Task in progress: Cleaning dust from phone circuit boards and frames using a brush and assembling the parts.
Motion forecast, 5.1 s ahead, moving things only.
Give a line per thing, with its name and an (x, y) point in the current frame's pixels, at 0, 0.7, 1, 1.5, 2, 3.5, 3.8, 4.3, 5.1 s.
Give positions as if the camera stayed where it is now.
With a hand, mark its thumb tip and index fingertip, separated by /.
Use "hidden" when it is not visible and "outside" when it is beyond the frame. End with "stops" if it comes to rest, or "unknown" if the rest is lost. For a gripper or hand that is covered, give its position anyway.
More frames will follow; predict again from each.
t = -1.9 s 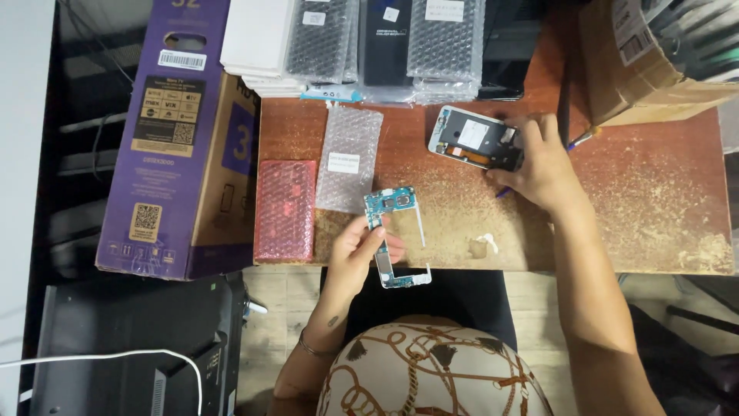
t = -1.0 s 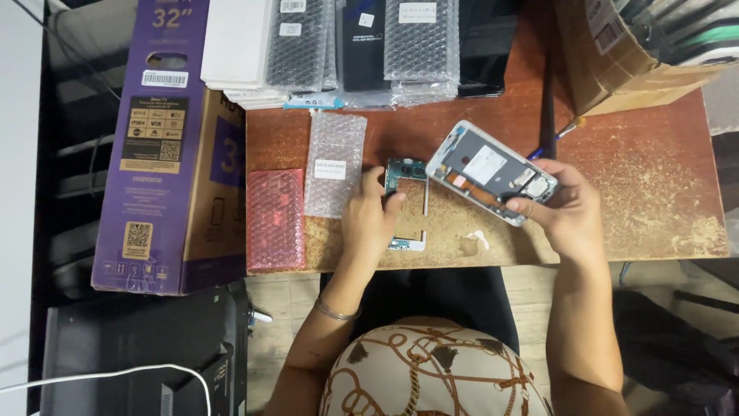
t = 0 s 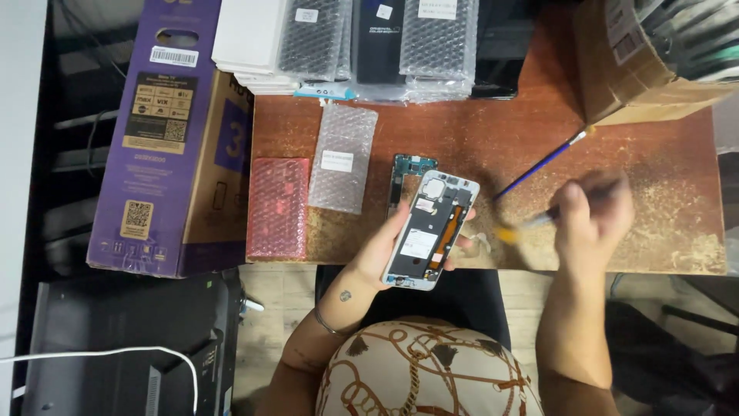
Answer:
phone display chassis with orange flex cable: (431, 231) (429, 233) (434, 231) (448, 236) (428, 238) (422, 233) (421, 235) (414, 233) (408, 229)
long black brush with yellow bristles: (566, 208) (568, 235) (600, 207) (631, 218) (564, 295) (608, 281) (637, 267) (579, 303) (599, 311)
left hand: (405, 201)/(462, 201) (411, 206)/(458, 220) (414, 206)/(460, 228) (432, 199)/(481, 214) (404, 209)/(455, 224) (396, 221)/(441, 221) (400, 219)/(446, 215) (385, 224)/(434, 210) (373, 215)/(422, 203)
right hand: (570, 185)/(584, 191) (484, 199)/(504, 210) (485, 186)/(504, 210) (506, 181)/(524, 183) (459, 238)/(467, 221) (487, 225)/(470, 217) (515, 201)/(502, 202) (503, 216)/(492, 218) (492, 246)/(470, 243)

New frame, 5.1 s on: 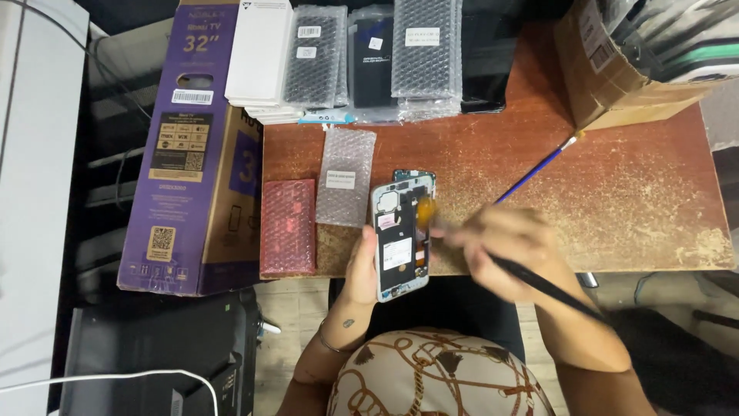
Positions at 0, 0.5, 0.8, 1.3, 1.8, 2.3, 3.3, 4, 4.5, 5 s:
phone display chassis with orange flex cable: (402, 238) (399, 237) (411, 240) (408, 246) (397, 238) (400, 238) (427, 245) stops
long black brush with yellow bristles: (543, 285) (534, 283) (466, 284) (517, 253) (534, 264) (517, 293) (506, 262) (498, 266) (495, 267) (485, 269)
left hand: (369, 227)/(414, 214) (372, 222)/(418, 209) (379, 227)/(411, 214) (377, 236)/(416, 217) (363, 223)/(403, 197) (366, 227)/(418, 209) (411, 244)/(443, 209) (410, 242)/(441, 222) stops
right hand: (470, 245)/(453, 244) (458, 247)/(441, 251) (401, 233)/(415, 240) (471, 201)/(517, 194) (484, 217)/(526, 204) (471, 259)/(450, 242) (425, 228)/(464, 173) (421, 228)/(455, 178) (420, 229)/(450, 178) (421, 232)/(449, 177)

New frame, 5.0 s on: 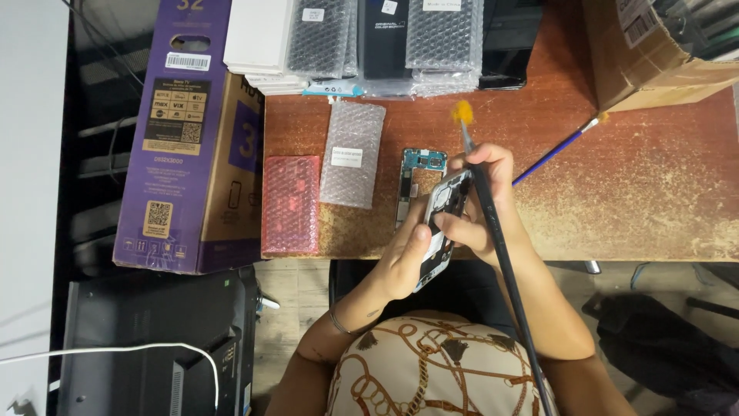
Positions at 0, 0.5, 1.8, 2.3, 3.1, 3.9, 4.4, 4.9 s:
phone display chassis with orange flex cable: (441, 230) (439, 230) (437, 229) (348, 212) (374, 219) (382, 212) (401, 202) (426, 216)
long black brush with yellow bristles: (503, 257) (499, 256) (500, 256) (558, 257) (463, 210) (547, 223) hidden hidden
left hand: (427, 226)/(460, 204) (422, 226)/(455, 201) (422, 224)/(452, 183) (323, 211)/(348, 181) (347, 207)/(380, 193) (356, 198)/(395, 192) (361, 188)/(408, 156) (381, 206)/(418, 171)
right hand: (437, 215)/(470, 157) (429, 217)/(466, 160) (425, 225)/(458, 159) (480, 200)/(494, 191) (466, 194)/(481, 172) (540, 198)/(562, 193) unknown

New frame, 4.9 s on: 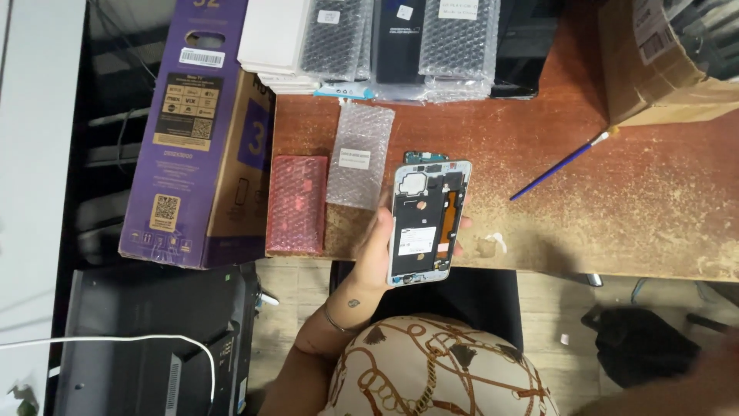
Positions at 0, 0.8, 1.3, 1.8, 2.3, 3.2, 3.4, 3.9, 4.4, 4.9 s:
phone display chassis with orange flex cable: (427, 223) (446, 232) (441, 229) (424, 210) (425, 218) (410, 199) (407, 192) (386, 194) (409, 204) (462, 235)
long black brush with yellow bristles: hidden (545, 297) (546, 290) (544, 307) (560, 299) (547, 301) (553, 307) (560, 299) (592, 295) (588, 298)
left hand: (383, 211)/(422, 179) (412, 222)/(439, 196) (402, 212)/(430, 187) (392, 198)/(425, 176) (387, 208)/(415, 183) (371, 183)/(423, 168) (361, 173)/(419, 152) (354, 227)/(375, 166) (367, 220)/(390, 164) (422, 232)/(448, 198)
right hand: (731, 344)/outside (493, 254)/(467, 260) (468, 238)/(457, 242) (460, 252)/(457, 267) (433, 271)/(439, 284) (451, 259)/(457, 273) (465, 258)/(472, 277) (465, 261)/(462, 286) (487, 239)/(480, 272) (527, 236)/(507, 246)

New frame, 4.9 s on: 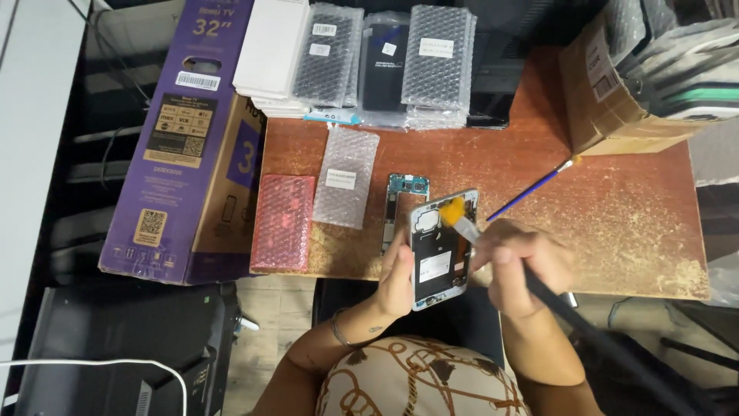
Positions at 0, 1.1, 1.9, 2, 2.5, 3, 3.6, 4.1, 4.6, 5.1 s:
phone display chassis with orange flex cable: (442, 251) (415, 229) (414, 236) (416, 242) (422, 245) (328, 217) (348, 223) (379, 229) (375, 226) (376, 223)
long black brush with yellow bristles: (554, 303) (548, 315) (548, 320) (543, 272) (461, 290) (540, 212) (497, 185) (504, 161) stops
left hand: (405, 248)/(430, 216) (394, 222)/(413, 195) (373, 230)/(403, 196) (373, 247)/(412, 205) (384, 257)/(418, 216) (292, 223)/(338, 175) (305, 218)/(358, 188) (331, 213)/(401, 198) (331, 212)/(396, 195) (331, 208)/(395, 194)
right hand: (499, 247)/(482, 258) (440, 280)/(445, 297) (468, 281)/(462, 275) (487, 240)/(503, 232) (410, 266)/(465, 226) (514, 202)/(514, 235) (469, 224)/(481, 207) (398, 333)/(394, 332) (354, 363)/(360, 361) (366, 380)/(380, 375)

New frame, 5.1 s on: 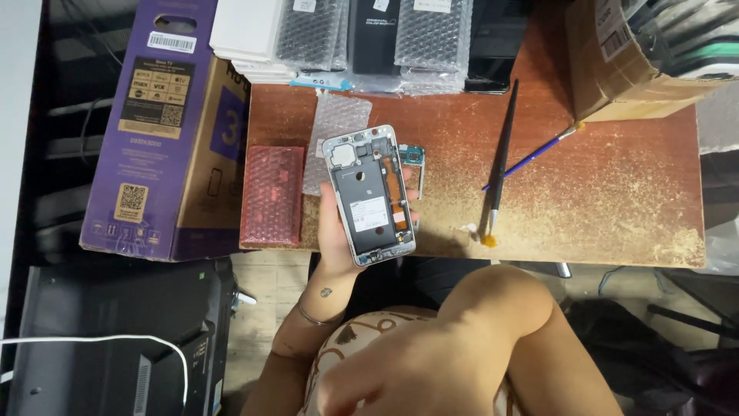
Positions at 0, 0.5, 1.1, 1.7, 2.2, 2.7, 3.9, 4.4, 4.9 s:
phone display chassis with orange flex cable: (369, 195) (337, 196) (341, 206) (374, 204) (377, 212) (383, 218) (409, 158) (425, 177) (450, 204)
teal circuit board with white frame: (412, 171) (412, 171) (396, 188) (410, 196) (427, 210) (436, 247) hidden hidden (480, 269)
left hand: (322, 180)/(390, 163) (300, 188)/(349, 162) (319, 194)/(348, 181) (355, 186)/(370, 171) (359, 190)/(378, 173) (368, 195)/(403, 170) (359, 227)/(400, 147) (380, 245)/(425, 161) (415, 266)/(451, 185)
right hand: (356, 358)/(371, 352) (380, 231)/(378, 216) (412, 172)/(417, 147) (416, 175)/(423, 154) (457, 186)/(430, 149) (482, 213)/(462, 204) unknown

